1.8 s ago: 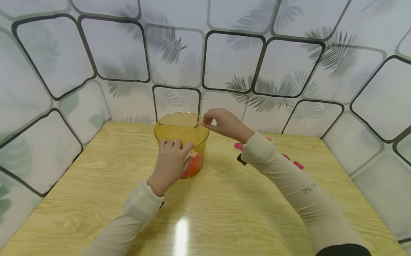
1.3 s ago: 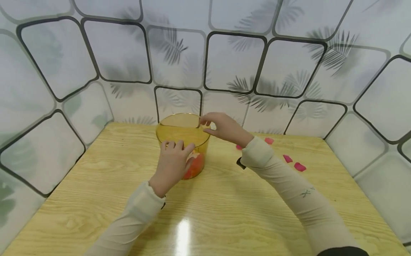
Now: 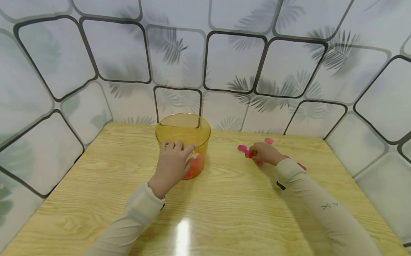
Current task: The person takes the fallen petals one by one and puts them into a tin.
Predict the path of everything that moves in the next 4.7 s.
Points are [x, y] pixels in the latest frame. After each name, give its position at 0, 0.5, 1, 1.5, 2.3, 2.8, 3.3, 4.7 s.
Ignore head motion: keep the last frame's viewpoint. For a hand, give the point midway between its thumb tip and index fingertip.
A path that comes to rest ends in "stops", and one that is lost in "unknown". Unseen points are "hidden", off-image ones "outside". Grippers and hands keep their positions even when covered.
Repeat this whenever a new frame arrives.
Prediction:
red petal: [250, 154] [241, 132] [189, 133] hidden hidden hidden hidden hidden
right hand: [252, 157] [240, 136] [189, 134] [190, 131] [258, 156] [260, 162] [259, 156] [243, 143]

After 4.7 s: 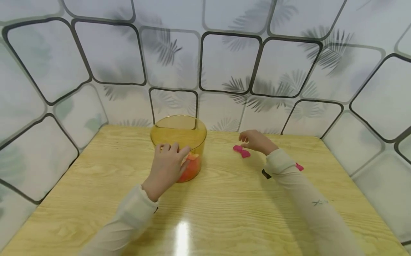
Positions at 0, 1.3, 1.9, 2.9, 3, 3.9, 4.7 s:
magenta petal: [245, 154] [240, 127] [187, 134] hidden hidden hidden hidden
magenta petal: [238, 149] [238, 149] hidden [240, 149] [240, 149] [211, 123] hidden
right hand: [240, 144] [238, 133] [192, 125] [239, 151] [240, 151] [211, 125] [220, 124]

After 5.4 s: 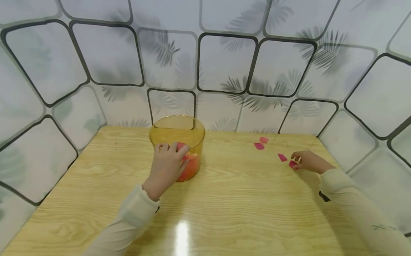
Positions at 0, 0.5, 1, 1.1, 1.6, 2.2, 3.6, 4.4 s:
magenta petal: [293, 164] [292, 160] [210, 126] [197, 128] hidden hidden hidden hidden
right hand: [291, 164] [289, 162] [208, 131] [195, 133] [224, 128] [278, 155] [214, 122] [256, 148]

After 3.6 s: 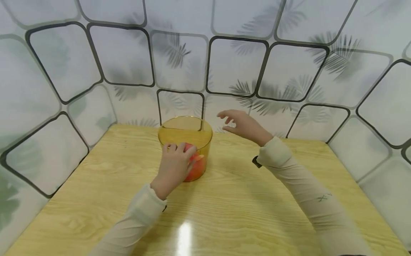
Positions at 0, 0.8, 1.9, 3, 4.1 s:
magenta petal: hidden [265, 149] [188, 121] hidden hidden
right hand: [222, 124] [263, 152] [194, 130] [271, 142] unknown

